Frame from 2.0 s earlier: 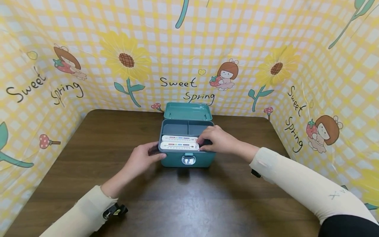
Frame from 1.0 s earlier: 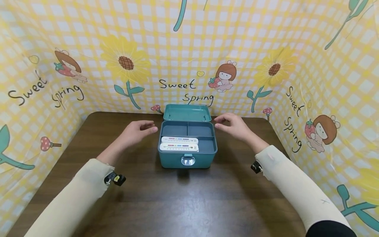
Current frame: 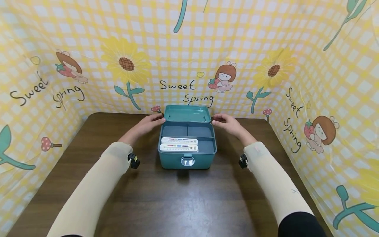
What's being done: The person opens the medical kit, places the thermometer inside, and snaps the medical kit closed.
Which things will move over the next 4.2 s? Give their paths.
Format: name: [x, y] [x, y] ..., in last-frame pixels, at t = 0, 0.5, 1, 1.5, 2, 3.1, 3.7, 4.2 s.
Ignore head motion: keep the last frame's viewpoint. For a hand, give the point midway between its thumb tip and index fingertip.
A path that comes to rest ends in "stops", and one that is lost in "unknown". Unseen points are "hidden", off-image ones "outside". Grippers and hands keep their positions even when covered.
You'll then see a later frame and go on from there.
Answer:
left hand: [157, 117] [160, 118] [160, 116] [159, 114] [159, 115] [159, 120] [157, 121] [156, 125]
right hand: [206, 119] [204, 120] [203, 119] [204, 117] [205, 118] [207, 121] [209, 123] [213, 127]

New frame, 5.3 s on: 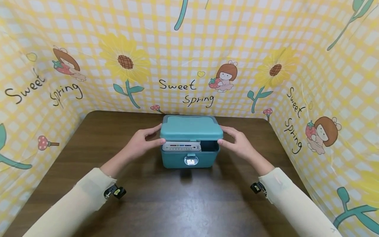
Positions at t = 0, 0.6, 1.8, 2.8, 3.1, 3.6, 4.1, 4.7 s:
teal medical kit box: [191, 143] [190, 136] [190, 133] stops
right hand: [211, 133] [209, 134] [208, 136] [206, 142] [196, 148] [184, 147] [183, 147] [184, 143]

